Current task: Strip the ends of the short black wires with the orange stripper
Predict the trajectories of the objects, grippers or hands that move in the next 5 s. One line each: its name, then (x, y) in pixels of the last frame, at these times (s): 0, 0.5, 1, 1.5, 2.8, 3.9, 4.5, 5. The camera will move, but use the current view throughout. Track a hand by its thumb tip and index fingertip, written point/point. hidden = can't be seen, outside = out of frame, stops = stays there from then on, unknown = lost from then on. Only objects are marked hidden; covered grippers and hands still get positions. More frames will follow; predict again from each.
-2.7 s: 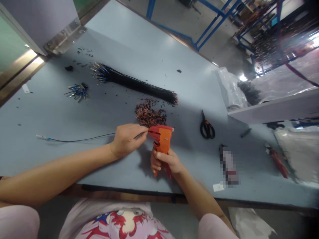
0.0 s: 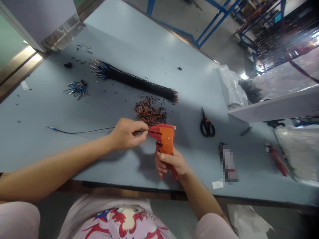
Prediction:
orange wire stripper: (166, 143) (165, 142) (166, 138) (168, 138) (164, 148) (174, 139) (171, 135) (186, 136)
black wire with blue terminal: (98, 130) (97, 127) (93, 130) (88, 130) (94, 132) (94, 128) (93, 127) (96, 128)
left hand: (146, 132)/(146, 134) (146, 130)/(145, 131) (144, 125)/(144, 126) (142, 127)/(143, 126) (143, 138)/(146, 138) (141, 132)/(143, 132) (139, 130)/(143, 129) (141, 136)/(146, 134)
right hand: (159, 156)/(163, 161) (158, 153)/(160, 158) (167, 156)/(157, 141) (162, 155)/(156, 138) (157, 162)/(153, 162) (170, 149)/(162, 149) (172, 145)/(162, 139) (182, 143)/(176, 138)

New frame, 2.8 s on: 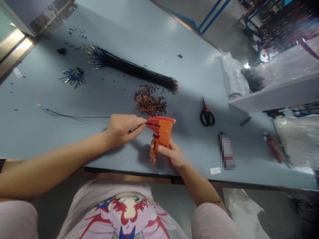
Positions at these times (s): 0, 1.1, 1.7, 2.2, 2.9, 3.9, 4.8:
orange wire stripper: (164, 135) (174, 125) (171, 122) (186, 122) (183, 117) (159, 129) (159, 131)
black wire with blue terminal: (93, 118) (92, 114) (91, 113) (94, 115) (91, 119) (103, 117) (101, 119)
left hand: (143, 125)/(146, 125) (140, 119)/(142, 120) (138, 117)/(143, 116) (140, 124)/(145, 122) (139, 116)/(141, 114) (140, 118)/(142, 118) (140, 119)/(142, 121)
right hand: (156, 147)/(153, 148) (170, 135)/(162, 136) (172, 131)/(162, 127) (181, 130)/(175, 125) (177, 133)/(165, 122) (159, 140)/(148, 135) (158, 141)/(150, 139)

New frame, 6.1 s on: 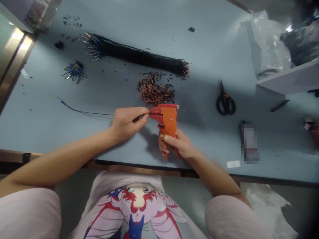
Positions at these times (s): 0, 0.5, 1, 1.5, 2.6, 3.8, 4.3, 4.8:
orange wire stripper: (169, 125) (183, 116) (173, 119) (167, 123) (171, 127) (167, 129) (165, 134) (166, 137)
black wire with blue terminal: (105, 114) (101, 111) (103, 110) (102, 109) (101, 109) (104, 119) (92, 121) (89, 125)
left hand: (146, 115)/(148, 117) (142, 107)/(144, 107) (141, 110)/(142, 111) (140, 108)/(142, 109) (141, 115)/(142, 116) (149, 115)/(148, 113) (145, 126)/(145, 121) (145, 132)/(144, 127)
right hand: (163, 136)/(166, 141) (182, 128)/(171, 124) (172, 138)/(161, 127) (172, 140)/(155, 127) (172, 152)/(155, 130) (168, 154)/(153, 133) (169, 160)/(151, 141) (176, 163)/(151, 147)

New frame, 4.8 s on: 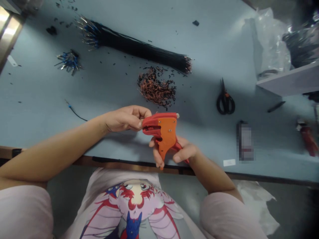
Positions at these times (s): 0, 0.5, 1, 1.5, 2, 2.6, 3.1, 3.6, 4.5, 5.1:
orange wire stripper: (167, 135) (170, 140) (171, 139) (182, 119) (177, 114) (171, 118) (172, 118) (169, 123) (169, 124) (170, 126)
black wire with blue terminal: (86, 120) (78, 126) (78, 128) (52, 137) (56, 133) (66, 132) (99, 120) (98, 122) (94, 121) (93, 121)
left hand: (146, 130)/(145, 124) (146, 133)/(146, 128) (147, 134)/(146, 129) (143, 108)/(140, 106) (139, 101)/(138, 98) (138, 94)/(142, 99) (145, 102)/(148, 104) (146, 109)/(150, 111) (146, 112)/(145, 116) (146, 114)/(143, 119)
right hand: (176, 161)/(151, 145) (184, 166)/(154, 155) (183, 166)/(153, 154) (185, 142)/(165, 122) (178, 135)/(164, 116) (166, 136)/(156, 117) (170, 136)/(155, 120) (169, 137)/(156, 130) (165, 137)/(161, 138) (164, 140)/(164, 142)

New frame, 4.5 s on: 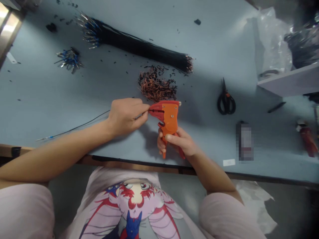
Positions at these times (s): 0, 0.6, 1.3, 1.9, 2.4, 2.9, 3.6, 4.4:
orange wire stripper: (170, 123) (171, 125) (187, 112) (176, 114) (173, 114) (170, 118) (171, 122) (171, 124)
black wire with blue terminal: (95, 119) (93, 120) (90, 118) (78, 121) (84, 112) (95, 112) (112, 119) (115, 119)
left hand: (147, 111)/(146, 115) (147, 113)/(143, 118) (143, 104)/(144, 108) (136, 101)/(136, 102) (133, 83)/(137, 82) (142, 97)/(143, 99) (157, 117)/(156, 117) (158, 122)/(161, 123)
right hand: (165, 137)/(161, 137) (165, 139)/(164, 141) (184, 119)/(176, 123) (177, 123)/(166, 122) (177, 144)/(164, 118) (168, 131)/(159, 122) (172, 136)/(161, 126) (170, 138)/(161, 133)

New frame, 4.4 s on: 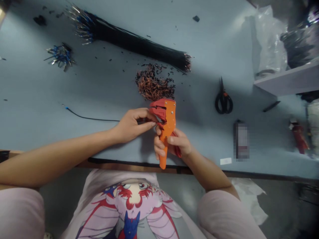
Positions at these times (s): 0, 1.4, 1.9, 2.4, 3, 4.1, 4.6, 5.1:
orange wire stripper: (169, 125) (183, 114) (171, 118) (167, 120) (168, 121) (166, 123) stops
black wire with blue terminal: (111, 120) (92, 107) (95, 120) (94, 119) (95, 119) (95, 115) (97, 118) (99, 120)
left hand: (156, 123)/(159, 123) (141, 97)/(141, 97) (143, 102)/(147, 103) (144, 106)/(147, 107) (145, 107)/(146, 109) (144, 110)/(145, 112) (141, 111)/(144, 111) (140, 110)/(141, 112)
right hand: (168, 139)/(159, 134) (192, 120)/(173, 120) (170, 131)/(160, 126) (163, 132)/(157, 130) (162, 130)/(159, 133) (160, 130)/(157, 136) (153, 134)/(157, 141) (154, 132)/(158, 133)

